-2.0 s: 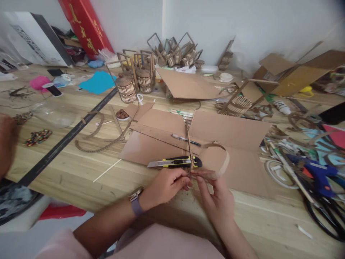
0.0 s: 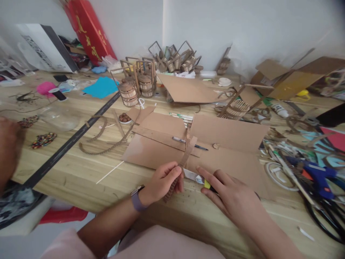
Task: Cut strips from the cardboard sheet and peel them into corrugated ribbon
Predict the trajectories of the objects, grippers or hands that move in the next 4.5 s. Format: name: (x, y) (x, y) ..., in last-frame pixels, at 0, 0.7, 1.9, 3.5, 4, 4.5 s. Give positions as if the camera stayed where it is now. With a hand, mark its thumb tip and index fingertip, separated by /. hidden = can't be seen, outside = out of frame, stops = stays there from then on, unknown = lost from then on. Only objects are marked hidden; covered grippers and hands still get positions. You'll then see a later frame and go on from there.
black and yellow utility knife: (210, 186) (212, 186) (228, 185) (223, 174) (232, 178) (232, 178)
left hand: (183, 166)/(179, 181) (183, 166)/(179, 181) (189, 176)/(181, 188) (182, 171)/(180, 179) (182, 171)/(180, 181) (180, 167)/(179, 181)
right hand: (203, 188)/(197, 170) (203, 187)/(198, 170) (205, 185)/(188, 174) (208, 176)/(201, 165) unknown

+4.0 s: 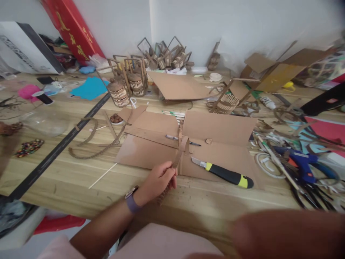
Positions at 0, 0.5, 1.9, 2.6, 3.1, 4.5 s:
left hand: (175, 168)/(173, 178) (173, 164)/(172, 178) (179, 175)/(175, 183) (179, 172)/(176, 183) (178, 174)/(181, 177) (181, 172)/(184, 171)

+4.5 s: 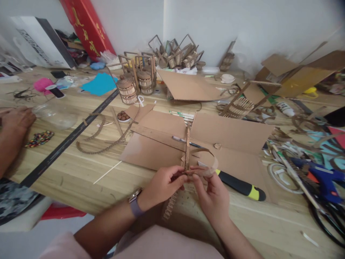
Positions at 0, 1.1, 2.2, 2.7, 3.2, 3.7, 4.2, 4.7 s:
right hand: (194, 174)/(192, 173) (186, 175)/(186, 175) (190, 176)/(187, 177) (190, 175)/(187, 175) (188, 176)/(186, 176) (192, 174)/(190, 175) (187, 175)/(185, 174) (189, 175)/(188, 176)

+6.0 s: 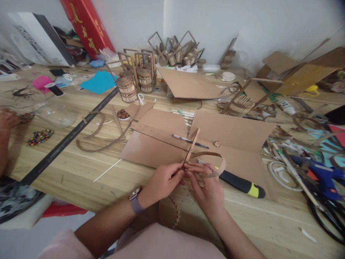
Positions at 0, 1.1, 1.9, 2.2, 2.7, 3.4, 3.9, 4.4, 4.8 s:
left hand: (185, 172)/(190, 171) (184, 171)/(191, 172) (184, 172)/(189, 177) (187, 172)/(191, 173) (185, 171)/(189, 178) (185, 170)/(189, 174) (186, 170)/(188, 177) stops

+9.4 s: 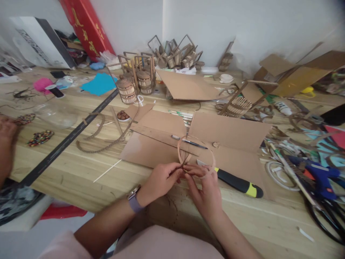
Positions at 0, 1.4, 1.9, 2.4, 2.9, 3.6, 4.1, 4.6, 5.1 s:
left hand: (184, 169)/(186, 174) (181, 172)/(186, 177) (183, 171)/(185, 176) (183, 173)/(186, 176) (182, 171)/(185, 173) (183, 171)/(185, 172) (183, 172)/(186, 176) (188, 175)/(186, 170) (167, 224)/(166, 207)
right hand: (186, 174)/(187, 174) (191, 172)/(189, 170) (187, 173)/(187, 173) (190, 173)/(189, 174) (186, 174)/(184, 175) (187, 174)/(186, 175) (196, 167)/(196, 169) (189, 170)/(189, 171) (186, 169)/(186, 170)

